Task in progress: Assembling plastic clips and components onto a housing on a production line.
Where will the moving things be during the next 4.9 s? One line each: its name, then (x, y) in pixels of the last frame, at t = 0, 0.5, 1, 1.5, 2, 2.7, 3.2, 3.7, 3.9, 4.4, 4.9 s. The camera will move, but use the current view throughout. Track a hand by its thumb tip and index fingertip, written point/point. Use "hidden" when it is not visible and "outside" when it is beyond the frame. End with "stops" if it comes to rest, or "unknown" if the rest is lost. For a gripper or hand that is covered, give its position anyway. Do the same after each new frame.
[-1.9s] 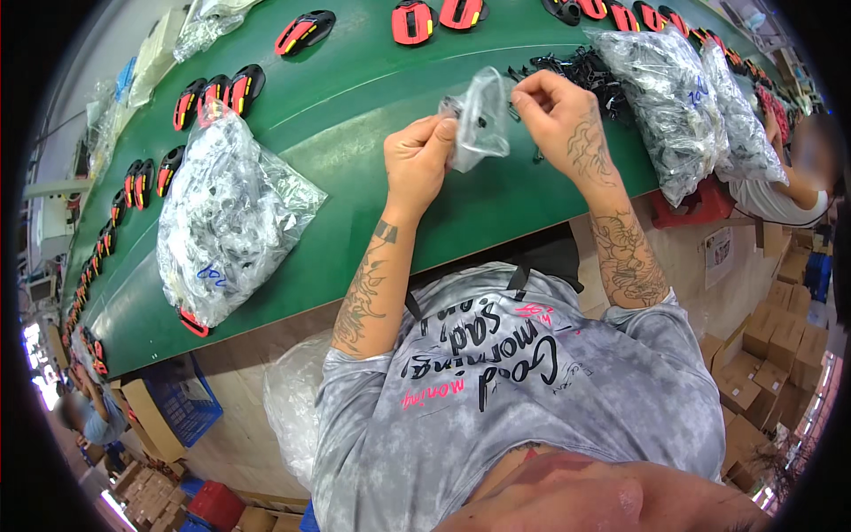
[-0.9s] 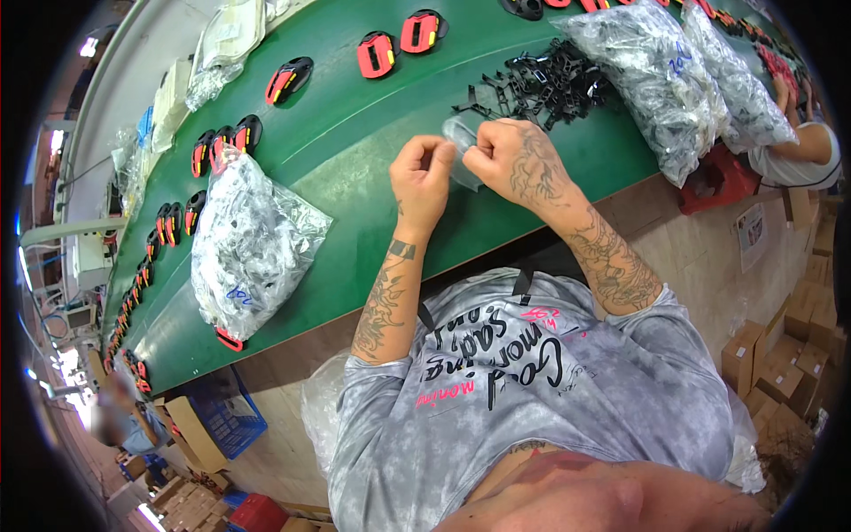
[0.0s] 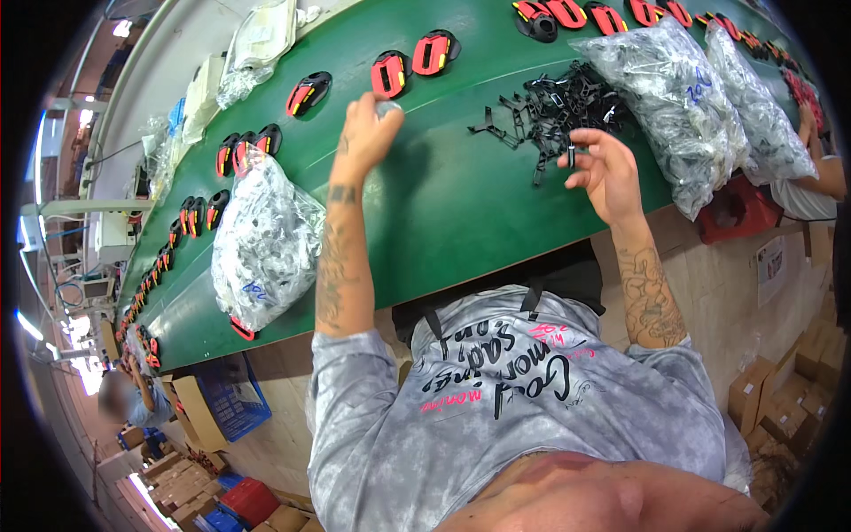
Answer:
small clear plastic bag: (387, 112) (383, 121) (436, 187) (435, 195) (419, 185) hidden hidden (420, 181) (445, 177) (443, 182) (440, 185)
black plastic clip: (572, 156) (581, 174) (477, 177) (479, 179) (468, 174) hidden hidden hidden hidden hidden hidden
red and black housing: (390, 74) (416, 106) (470, 179) (468, 169) (469, 169) (338, 94) (310, 102) stops
red and black housing: (435, 52) (435, 52) (435, 52) (435, 52) (435, 52) (435, 52) (413, 85) (463, 166) (487, 160) (481, 166) (475, 167)
black plastic clip: (485, 126) (485, 126) (485, 126) (485, 126) (485, 126) (485, 126) (485, 126) (495, 108) (498, 157) (487, 166) (484, 171)
left hand: (393, 113)/(383, 101) (423, 128)/(401, 103) (467, 198)/(464, 161) (464, 190)/(457, 161) (454, 190)/(453, 156) (337, 101)/(323, 99) (411, 109)/(397, 92) (452, 184)/(445, 150) (476, 180)/(472, 143) (475, 189)/(471, 149) (473, 179)/(468, 151)
right hand: (587, 138)/(572, 128) (581, 178)/(572, 165) (486, 167)/(490, 167) (476, 173)/(501, 139) (476, 178)/(485, 133) (558, 163)/(562, 147) (484, 157)/(489, 126) (497, 114)/(497, 93) (512, 161)/(508, 147) (503, 158)/(512, 160) (493, 158)/(515, 129)

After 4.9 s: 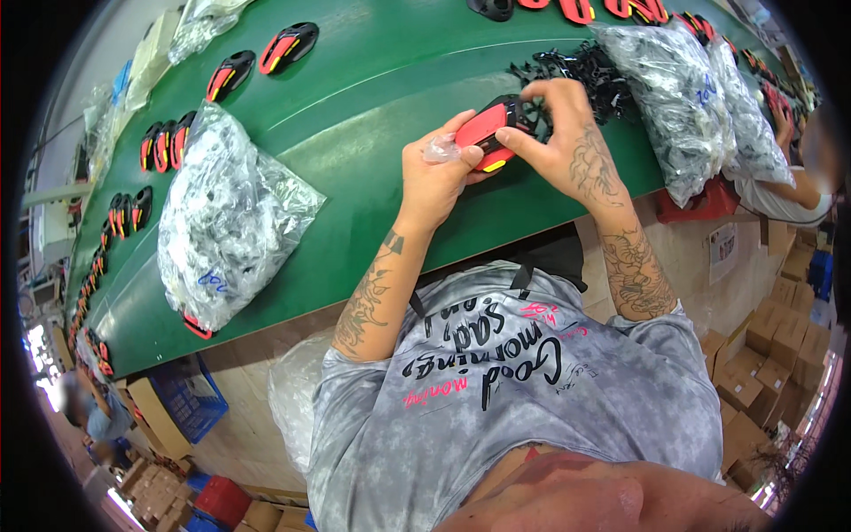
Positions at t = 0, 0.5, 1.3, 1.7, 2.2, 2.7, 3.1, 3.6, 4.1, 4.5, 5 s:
small clear plastic bag: (440, 150) (428, 143) hidden hidden hidden hidden hidden hidden hidden hidden (410, 121)
red and black housing: (492, 134) (492, 131) (337, 69) (340, 41) stops
small clear plastic bag: hidden hidden hidden hidden hidden hidden hidden hidden (404, 180) (477, 180) (501, 135)
left hand: (484, 147)/(470, 116) (470, 145)/(470, 108) (352, 83)/(328, 64) (292, 186)/(273, 172) (203, 144)/(183, 135) (197, 120)/(183, 111) (181, 137)/(170, 130) (186, 204)/(180, 202) (408, 154)/(396, 142) (473, 144)/(475, 134) (437, 102)/(444, 108)
right hand: (511, 127)/(534, 100) (509, 123)/(507, 90) (465, 163)/(463, 136) (459, 187)/(457, 180) (440, 181)/(439, 173) (441, 177)/(442, 170) (446, 179)/(445, 171) (437, 200)/(435, 191) (444, 180)/(431, 154) (502, 179)/(494, 171) (563, 121)/(557, 135)

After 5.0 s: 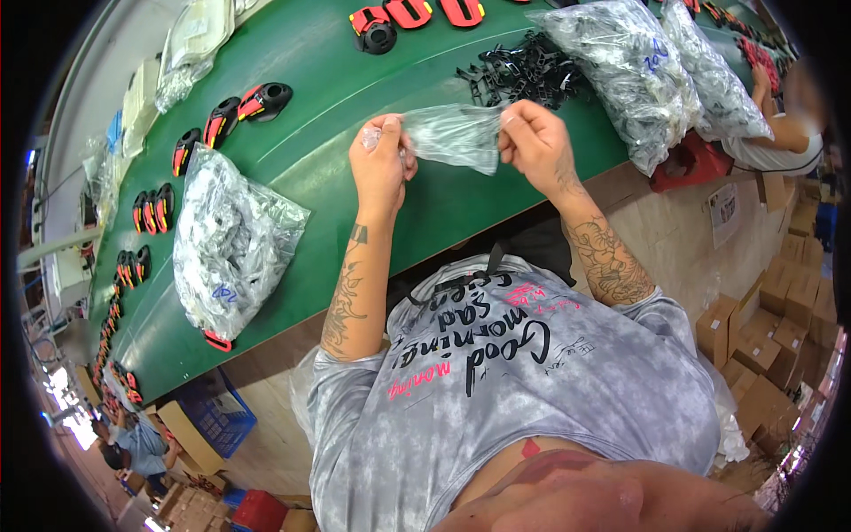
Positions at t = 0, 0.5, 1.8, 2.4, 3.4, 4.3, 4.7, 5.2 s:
small clear plastic bag: (372, 137) (405, 165) hidden hidden hidden hidden hidden hidden
small clear plastic bag: (452, 136) (497, 96) hidden hidden hidden hidden hidden hidden
black plastic clip: hidden (502, 127) (466, 189) (470, 186) (448, 150) (442, 143) (445, 146) (442, 150)
red and black housing: (372, 28) (372, 28) (372, 28) (372, 28) (386, 135) (437, 140) stops
left hand: (393, 116)/(401, 120) (402, 135)/(404, 130) (387, 448)/(385, 459) (310, 48)/(280, 51) (404, 150)/(385, 114) (431, 157)/(422, 124) (424, 152)/(422, 128) (426, 159)/(422, 130)
right hand: (505, 113)/(503, 127) (530, 49)/(540, 65) (463, 166)/(464, 159) (485, 195)/(474, 181) (458, 155)/(458, 154) (454, 140)/(464, 136) (445, 150)/(468, 110) (454, 153)/(466, 113)

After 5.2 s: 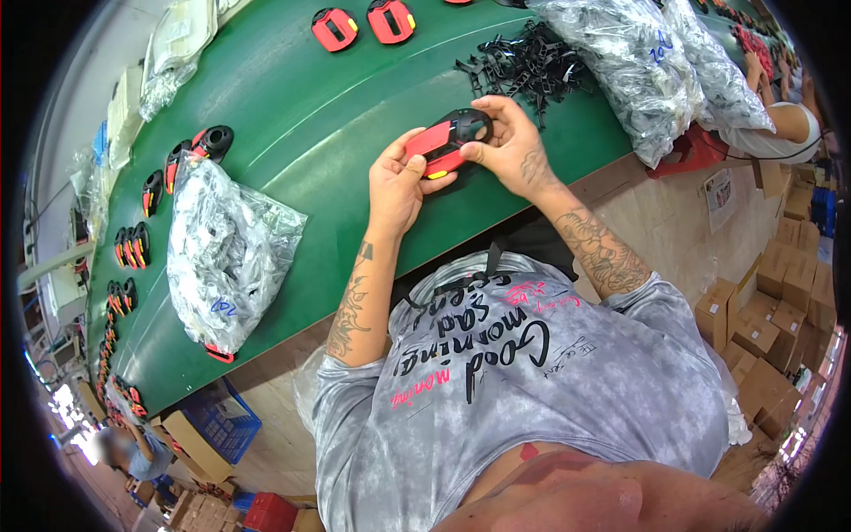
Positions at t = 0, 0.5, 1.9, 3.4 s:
red and black housing: (447, 142) (346, 113) (252, 96) (252, 96)
red and black housing: (334, 29) (334, 29) (414, 157) (461, 147)
black plastic clip: hidden hidden (428, 148) (410, 155)
left hand: (428, 159)/(422, 128) (351, 121)/(323, 98) (420, 166)/(410, 127) (422, 178)/(408, 134)
right hand: (457, 152)/(467, 110) (481, 125)/(486, 99) (444, 136)/(455, 133) (428, 160)/(439, 113)

